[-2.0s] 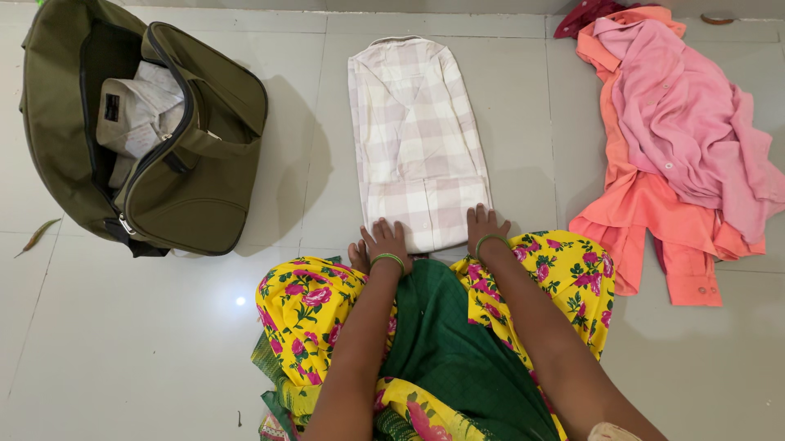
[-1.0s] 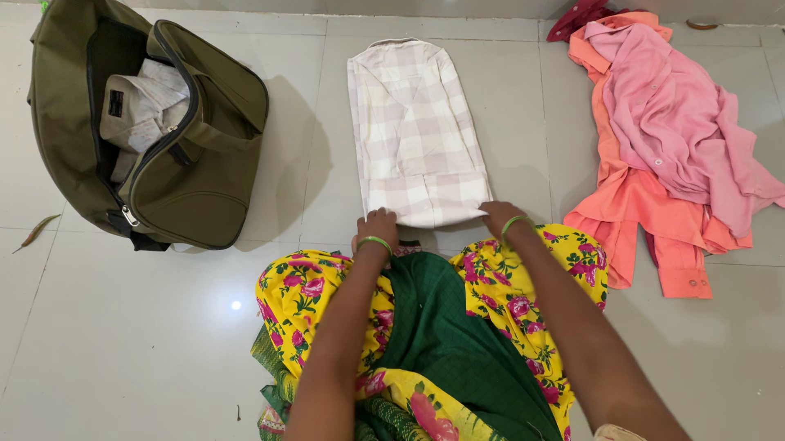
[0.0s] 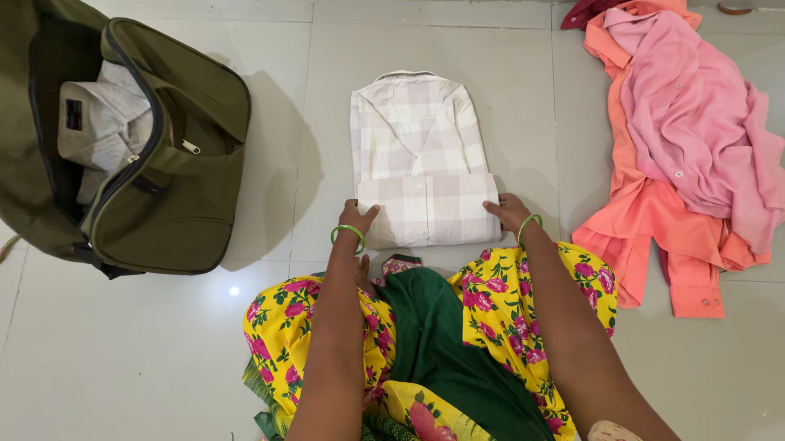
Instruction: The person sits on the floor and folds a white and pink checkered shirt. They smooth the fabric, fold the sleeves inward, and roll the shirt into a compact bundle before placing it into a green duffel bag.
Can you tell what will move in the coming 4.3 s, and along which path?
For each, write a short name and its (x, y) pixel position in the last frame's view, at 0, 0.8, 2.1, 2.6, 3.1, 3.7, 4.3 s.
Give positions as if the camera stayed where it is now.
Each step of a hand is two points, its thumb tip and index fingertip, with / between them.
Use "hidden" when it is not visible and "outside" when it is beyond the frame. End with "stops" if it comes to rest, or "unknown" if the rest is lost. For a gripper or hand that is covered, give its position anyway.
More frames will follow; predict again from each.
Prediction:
left hand: (378, 208)/(355, 203) (365, 205)/(356, 200) (421, 213)/(416, 184) (372, 201)/(350, 180) (405, 207)/(387, 179) (358, 186)/(358, 204) (353, 186)/(353, 190)
right hand: (484, 204)/(492, 201) (482, 207)/(489, 204) (438, 211)/(439, 180) (465, 205)/(483, 177) (445, 211)/(455, 178) (453, 211)/(466, 180) (484, 190)/(497, 175)

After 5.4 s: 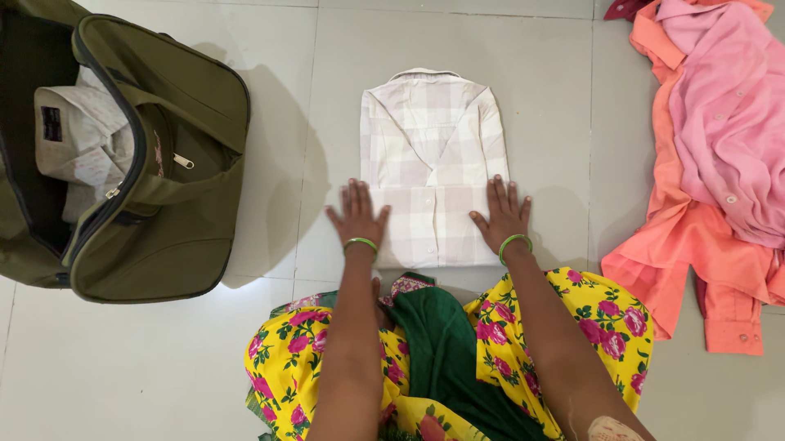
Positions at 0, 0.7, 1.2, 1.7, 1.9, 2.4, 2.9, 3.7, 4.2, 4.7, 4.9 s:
white and pink checkered shirt: (433, 169) (433, 169) (433, 169) (450, 207) (456, 221) (448, 212) (447, 208) (445, 205) stops
left hand: (385, 206)/(362, 184) (417, 264)/(405, 218) (404, 254)/(406, 222) (400, 248)/(400, 234) (396, 215)/(385, 202) (385, 217)/(366, 198) (379, 208)/(353, 182) (378, 212)/(364, 218) (376, 214)/(361, 231) (378, 235)/(363, 231) (367, 232)/(354, 231)
right hand: (473, 213)/(494, 182) (468, 255)/(475, 211) (493, 251)/(468, 221) (522, 253)/(519, 240) (529, 214)/(532, 203) (512, 225)/(514, 214) (514, 218)/(522, 201) (508, 216)/(521, 214) (508, 219)/(522, 215) (510, 244)/(525, 213) (513, 241)/(530, 211)

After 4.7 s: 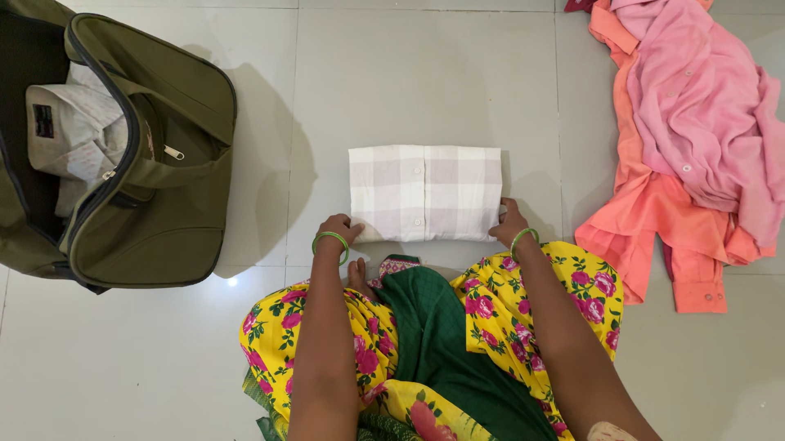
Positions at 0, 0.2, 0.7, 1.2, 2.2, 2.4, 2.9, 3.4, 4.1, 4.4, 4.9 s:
left hand: (363, 227)/(348, 225) (352, 225)/(339, 225) (420, 194)/(406, 165) (369, 195)/(350, 175) (423, 183)/(436, 158) (429, 195)/(444, 171) (430, 189)/(440, 169) (417, 191)/(426, 188) (424, 194)/(431, 169) (423, 190)/(419, 158) (425, 206)/(416, 174)
right hand: (490, 232)/(504, 201) (493, 228)/(508, 199) (434, 203)/(437, 172) (480, 195)/(495, 173) (433, 230)/(447, 197) (406, 259)/(415, 221) (411, 284)/(413, 240) (434, 237)/(426, 209) (413, 274)/(418, 228) (416, 276)/(423, 232) (429, 236)/(442, 198)

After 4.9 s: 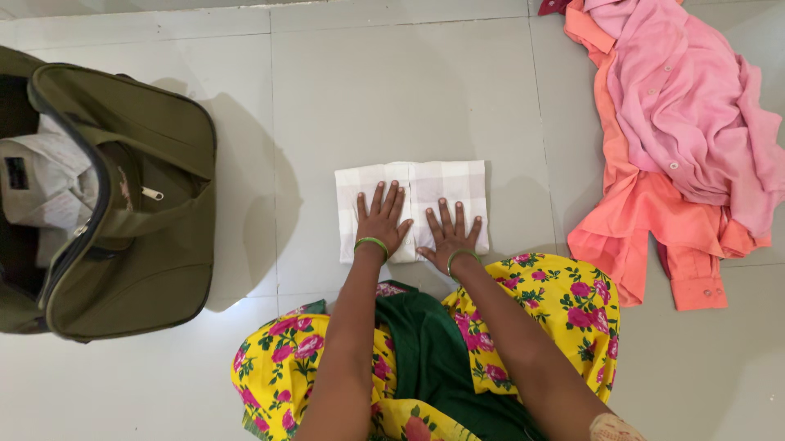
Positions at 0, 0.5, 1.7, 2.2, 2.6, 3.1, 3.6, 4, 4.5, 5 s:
white and pink checkered shirt: (412, 211) (412, 211) (414, 203) (420, 177) (423, 214) (415, 215) stops
left hand: (411, 221)/(400, 188) (355, 250)/(330, 227) (320, 227)/(313, 219) (290, 241)/(287, 229) (331, 237)/(328, 227) (370, 232)/(339, 235) (357, 218)/(338, 212) (374, 221)/(356, 197) (358, 214)/(348, 218) (351, 208)/(344, 209)
right hand: (418, 250)/(429, 210) (438, 245)/(466, 209) (396, 231)/(395, 200) (456, 188)/(420, 176) (469, 242)/(466, 238) (474, 221)/(486, 193) (477, 204)/(486, 186) (454, 201)/(462, 173) (473, 187)/(479, 175) (476, 180)/(482, 174)

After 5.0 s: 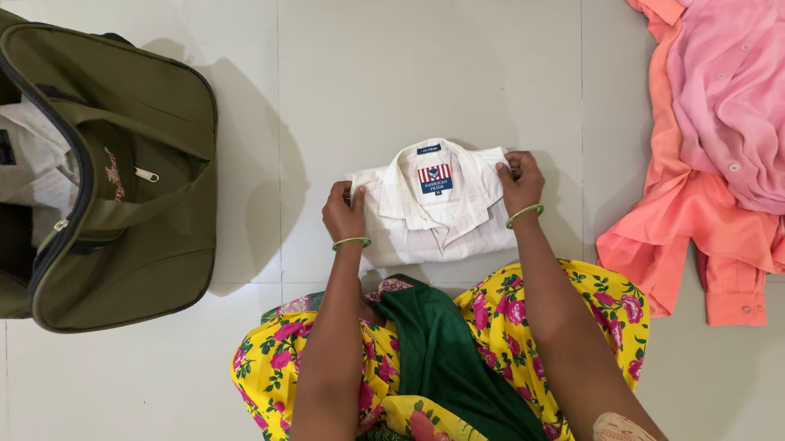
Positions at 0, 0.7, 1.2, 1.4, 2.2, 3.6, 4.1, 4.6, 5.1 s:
left hand: (361, 189)/(353, 190) (374, 198)/(370, 187) (415, 223)/(417, 217) (428, 223)/(429, 217) (422, 222)/(424, 213) (435, 242)/(439, 216) (435, 243)/(437, 214) (438, 247)/(442, 215) (378, 217)/(372, 200)
right hand: (499, 166)/(506, 160) (477, 174)/(486, 150) (473, 217)/(477, 214) (469, 219)/(475, 217) (443, 236)/(442, 215) (452, 215)/(469, 180) (463, 208)/(498, 166) (456, 203)/(481, 157) (478, 209)/(500, 163)

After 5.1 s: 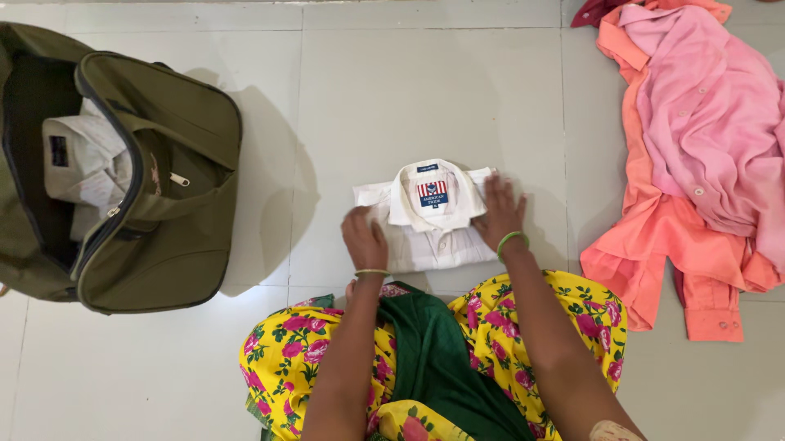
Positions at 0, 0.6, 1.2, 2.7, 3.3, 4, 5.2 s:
white and pink checkered shirt: (427, 218) (426, 221) (427, 222) (434, 214) (443, 231) (404, 275) (304, 252)
left hand: (378, 225)/(373, 209) (363, 200)/(363, 207) (358, 202)/(355, 204) (385, 226)/(355, 217) (398, 233)/(380, 231) (411, 306)/(396, 290) (271, 320)/(252, 315)
right hand: (472, 221)/(491, 179) (460, 239)/(473, 191) (458, 240)/(472, 193) (481, 229)/(510, 203) (483, 240)/(499, 225) (432, 288)/(425, 263) (325, 250)/(324, 219)

